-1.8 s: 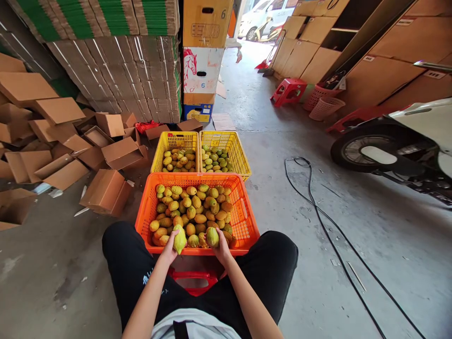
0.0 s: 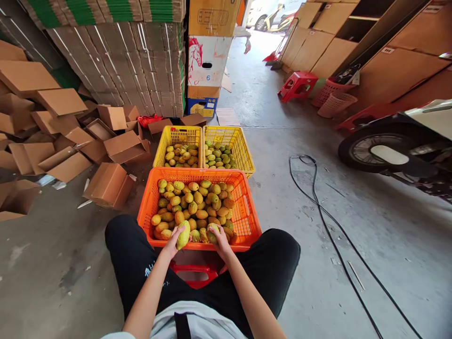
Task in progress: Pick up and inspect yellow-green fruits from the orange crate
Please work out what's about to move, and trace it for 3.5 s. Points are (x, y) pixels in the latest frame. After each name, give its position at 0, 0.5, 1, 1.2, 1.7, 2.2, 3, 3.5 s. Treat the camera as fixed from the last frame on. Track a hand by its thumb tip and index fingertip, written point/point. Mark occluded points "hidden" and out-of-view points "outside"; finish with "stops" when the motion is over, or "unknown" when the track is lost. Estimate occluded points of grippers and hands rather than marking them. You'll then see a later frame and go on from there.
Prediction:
dull green oval fruit: (213, 234) (213, 234) (213, 232) (212, 232) (212, 232) (217, 230) (217, 211) hidden
right hand: (209, 226)/(214, 225) (213, 224)/(214, 225) (212, 223)/(214, 224) (211, 224)/(213, 225) (211, 225)/(212, 226) (220, 223)/(219, 223) (224, 204)/(220, 200) (201, 220)/(199, 224)

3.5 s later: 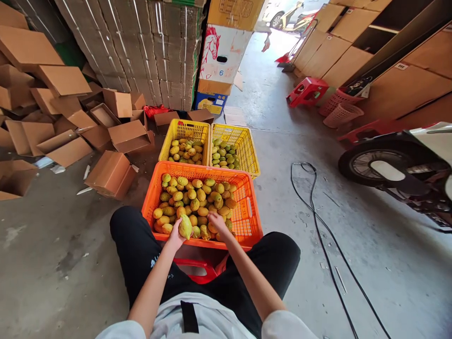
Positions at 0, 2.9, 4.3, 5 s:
right hand: (205, 217)/(203, 221) (193, 241)/(194, 240) (205, 231)/(202, 231) (197, 234)/(190, 231)

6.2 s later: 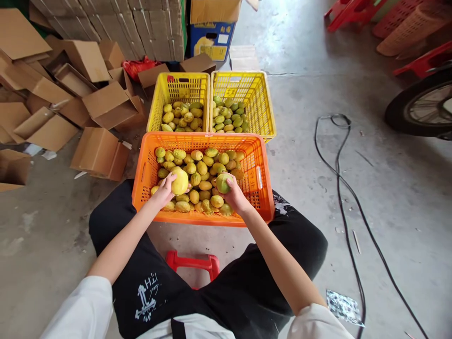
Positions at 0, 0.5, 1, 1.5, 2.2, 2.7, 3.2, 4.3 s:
left hand: (177, 172)/(182, 173) (184, 175)/(184, 174) (181, 172)/(187, 172) (188, 179)/(185, 178) (187, 178)/(183, 178) (177, 173)/(183, 175) (184, 176)/(183, 177) (185, 177)/(184, 179)

